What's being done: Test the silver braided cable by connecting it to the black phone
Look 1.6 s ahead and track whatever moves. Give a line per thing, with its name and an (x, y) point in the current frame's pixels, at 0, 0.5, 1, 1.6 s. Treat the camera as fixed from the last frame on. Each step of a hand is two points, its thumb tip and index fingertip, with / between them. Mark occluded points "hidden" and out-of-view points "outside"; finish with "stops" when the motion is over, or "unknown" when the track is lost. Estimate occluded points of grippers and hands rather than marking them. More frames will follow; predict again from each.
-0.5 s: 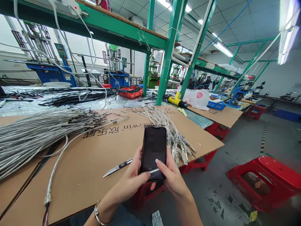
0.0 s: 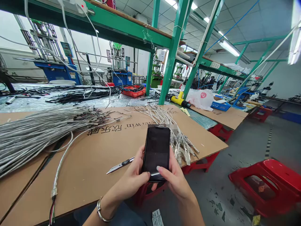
left hand: (152, 173)/(154, 143) (152, 173)/(155, 144) (151, 155)/(156, 145) (151, 156)/(155, 143)

